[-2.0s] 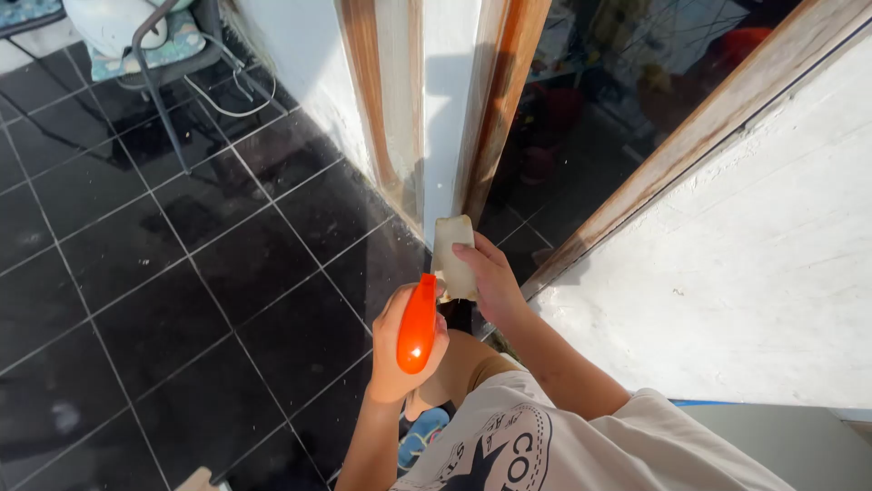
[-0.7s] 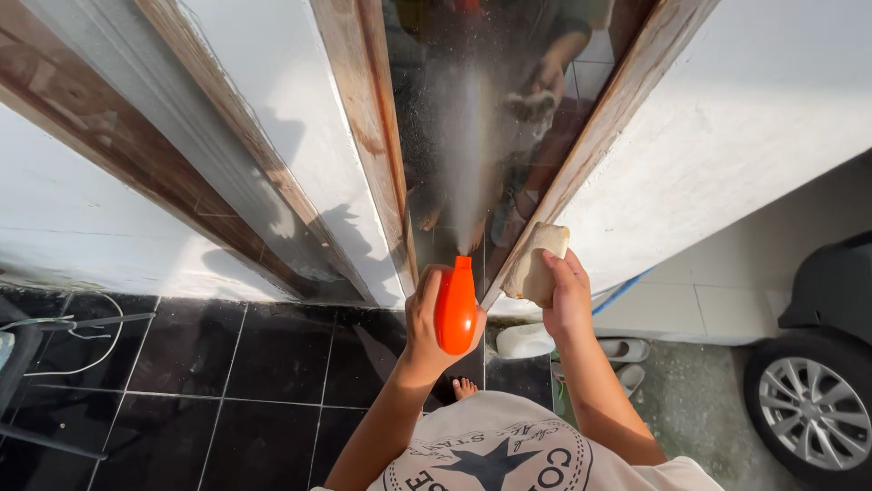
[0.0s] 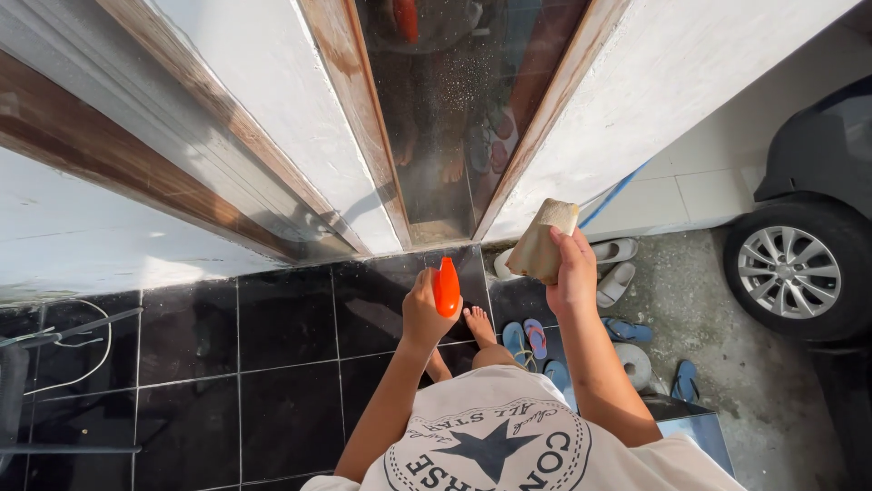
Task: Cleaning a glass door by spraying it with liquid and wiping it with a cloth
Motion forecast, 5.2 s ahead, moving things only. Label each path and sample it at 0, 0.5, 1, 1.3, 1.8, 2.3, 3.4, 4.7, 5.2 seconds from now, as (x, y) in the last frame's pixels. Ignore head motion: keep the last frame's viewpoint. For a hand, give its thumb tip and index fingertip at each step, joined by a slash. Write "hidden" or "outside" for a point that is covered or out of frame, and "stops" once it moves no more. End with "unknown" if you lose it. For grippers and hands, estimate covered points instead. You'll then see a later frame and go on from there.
spray bottle with orange head: (447, 289) (449, 287) (460, 241) (469, 206) (477, 139) (467, 129) (459, 153) (439, 158) (426, 183)
beige cleaning cloth: (542, 241) (525, 241) (516, 190) (537, 85) outside outside hidden outside (448, 25)
left hand: (452, 294)/(441, 278) (455, 295)/(448, 277) (474, 248)/(461, 218) (486, 211)/(474, 175) (507, 143)/(488, 95) (499, 129)/(481, 84) (493, 154)/(474, 111) (476, 155)/(453, 111) (463, 178)/(440, 137)
right hand: (556, 228)/(554, 220) (537, 228)/(536, 222) (533, 174)/(527, 167) (530, 86)/(551, 62) outside outside outside outside (452, 37)/(432, 36)

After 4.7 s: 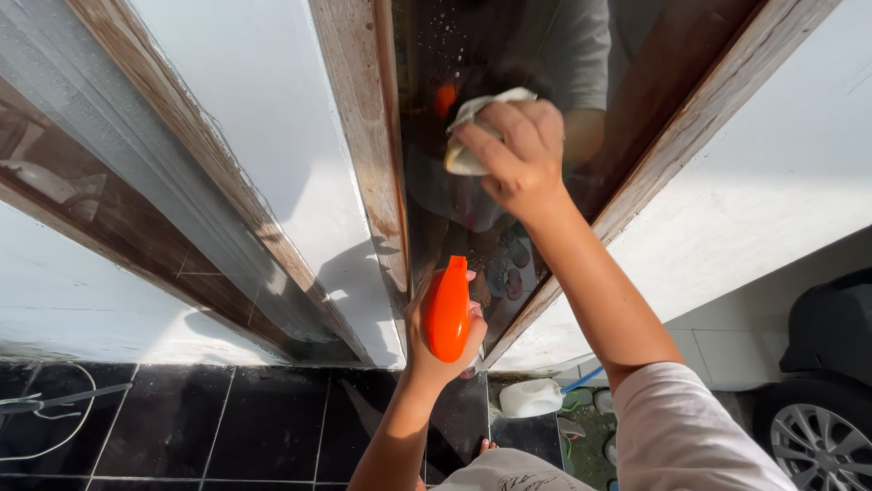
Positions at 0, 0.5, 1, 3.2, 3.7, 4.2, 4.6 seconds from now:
spray bottle with orange head: (448, 312) (433, 334) (428, 329) (410, 334) (401, 354) (422, 345) (428, 345)
beige cleaning cloth: (486, 128) (471, 210) (433, 94) (417, 136) (428, 264) (455, 280) (473, 290)
left hand: (482, 314)/(466, 276) (468, 334)/(451, 296) (462, 330)/(446, 295) (431, 330)/(433, 312) (429, 346)/(418, 316) (455, 346)/(439, 315) (448, 344)/(447, 314)
right hand: (486, 144)/(456, 129) (472, 219)/(457, 215) (440, 112)/(408, 97) (428, 142)/(406, 135) (416, 279)/(417, 277) unknown

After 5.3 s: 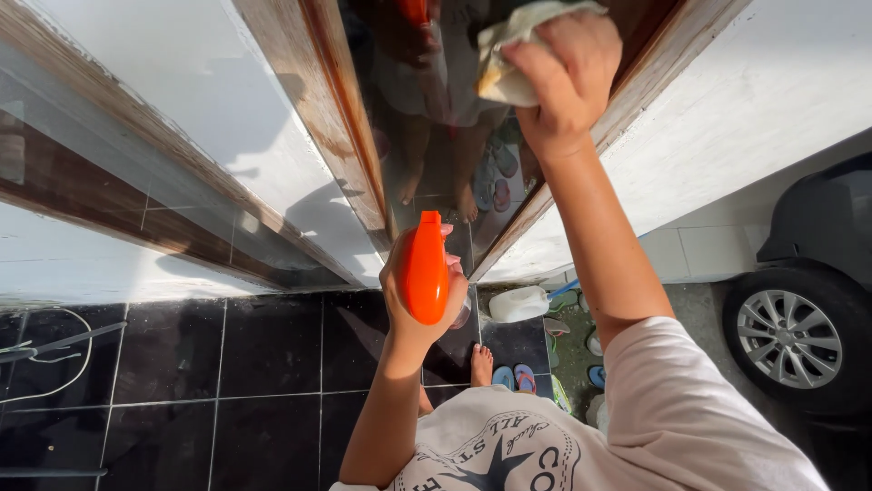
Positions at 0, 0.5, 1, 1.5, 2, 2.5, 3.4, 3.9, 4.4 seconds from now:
spray bottle with orange head: (426, 271) (440, 274) (453, 270) (461, 268) (462, 270) (460, 258) (445, 269) (460, 274) (464, 263)
beige cleaning cloth: (529, 52) (480, 206) (550, 63) (497, 200) (546, 90) (511, 162) (479, 228) hidden hidden
left hand: (447, 267)/(448, 245) (469, 271)/(460, 239) (486, 270)/(476, 240) (485, 266)/(482, 234) (488, 270)/(484, 240) (480, 256)/(485, 235) (475, 270)/(468, 236) (488, 271)/(488, 245) (490, 263)/(490, 232)
right hand: (515, 58)/(514, 47) (473, 212)/(470, 205) (564, 69)/(566, 26) (500, 215)/(482, 202) (543, 133)/(542, 122) unknown

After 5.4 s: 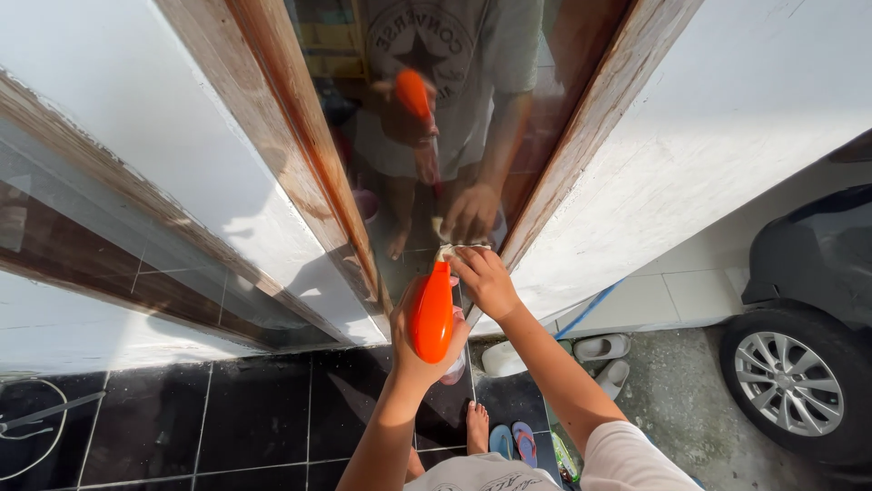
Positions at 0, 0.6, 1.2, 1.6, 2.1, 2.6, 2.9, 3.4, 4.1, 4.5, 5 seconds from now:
spray bottle with orange head: (433, 315) (416, 329) (418, 320) (444, 297) (441, 307) (406, 306) (382, 299) (353, 305) (324, 298) (320, 303) (311, 292)
beige cleaning cloth: (461, 252) (457, 231) (453, 200) (495, 38) (457, 238) (443, 51) (438, 159) (413, 225) (381, 175) (391, 239) (346, 115)
left hand: (466, 313)/(448, 278) (439, 323)/(437, 296) (436, 313)/(436, 285) (465, 290)/(461, 264) (477, 299)/(451, 266) (440, 301)/(417, 265) (405, 295)/(406, 283) (378, 303)/(379, 277) (358, 297)/(343, 270) (361, 303)/(335, 265) (351, 298)/(331, 263)

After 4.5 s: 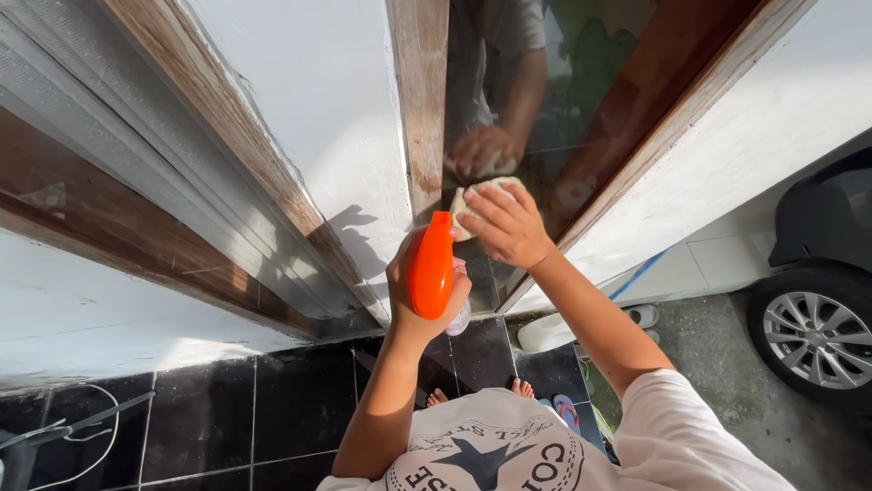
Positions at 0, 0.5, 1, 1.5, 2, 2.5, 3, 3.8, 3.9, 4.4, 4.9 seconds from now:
spray bottle with orange head: (432, 269) (421, 258) (427, 262) (438, 279) (463, 271) (494, 287) (522, 285) (535, 296) (534, 291) (537, 285) (528, 301)
beige cleaning cloth: (481, 205) (469, 72) (474, 217) (514, 187) (517, 140) (497, 267) (579, 142) (523, 253) (529, 239) (559, 175) (516, 259)
left hand: (469, 267)/(448, 229) (457, 263)/(443, 228) (462, 265)/(441, 225) (466, 281)/(454, 250) (480, 271)/(486, 259) (514, 282)/(511, 266) (539, 283)/(541, 272) (560, 288)/(533, 258) (561, 287)/(537, 257) (556, 280)/(546, 255) (554, 294)/(528, 263)
right hand: (479, 227)/(458, 213) (500, 81)/(458, 56) (464, 244)/(443, 232) (510, 226)/(488, 199) (535, 147)/(517, 133) (503, 276)/(483, 272) (583, 167)/(565, 147) (529, 268)/(510, 267) (540, 264)/(518, 256) (556, 202)/(535, 183) (533, 267)/(511, 265)

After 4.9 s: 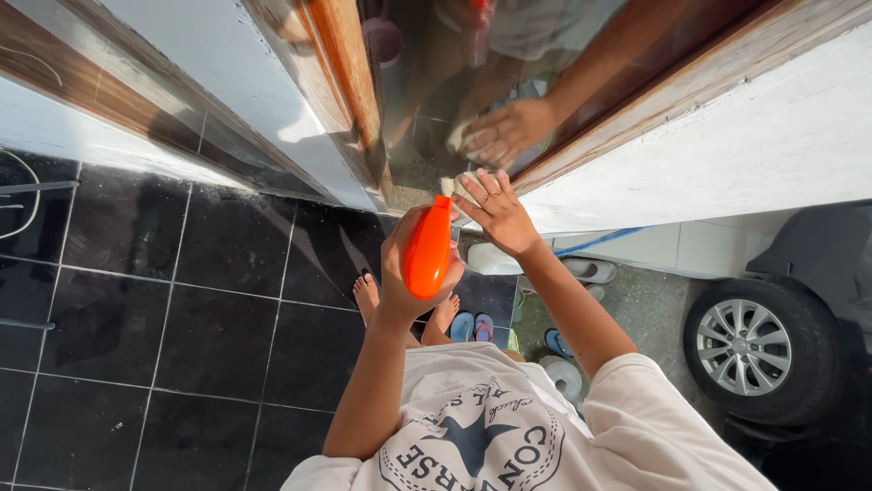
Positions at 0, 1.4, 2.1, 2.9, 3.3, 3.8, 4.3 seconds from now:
spray bottle with orange head: (428, 251) (346, 229) (362, 205) (360, 220) (366, 220) (358, 222) (368, 220)
beige cleaning cloth: (463, 187) (441, 97) (407, 124) (401, 164) (373, 111) (391, 172) hidden
left hand: (466, 251)/(442, 206) (377, 234)/(368, 193) (377, 209)/(385, 195) (381, 224)/(377, 213) (386, 227)/(381, 210) (379, 227)/(375, 211) (381, 224)/(385, 213)
right hand: (479, 202)/(454, 191) (414, 146)/(396, 112) (395, 164)/(382, 121) (407, 176)/(388, 165) (410, 119)/(399, 130) (388, 191)/(385, 186) (452, 123)/(447, 139)

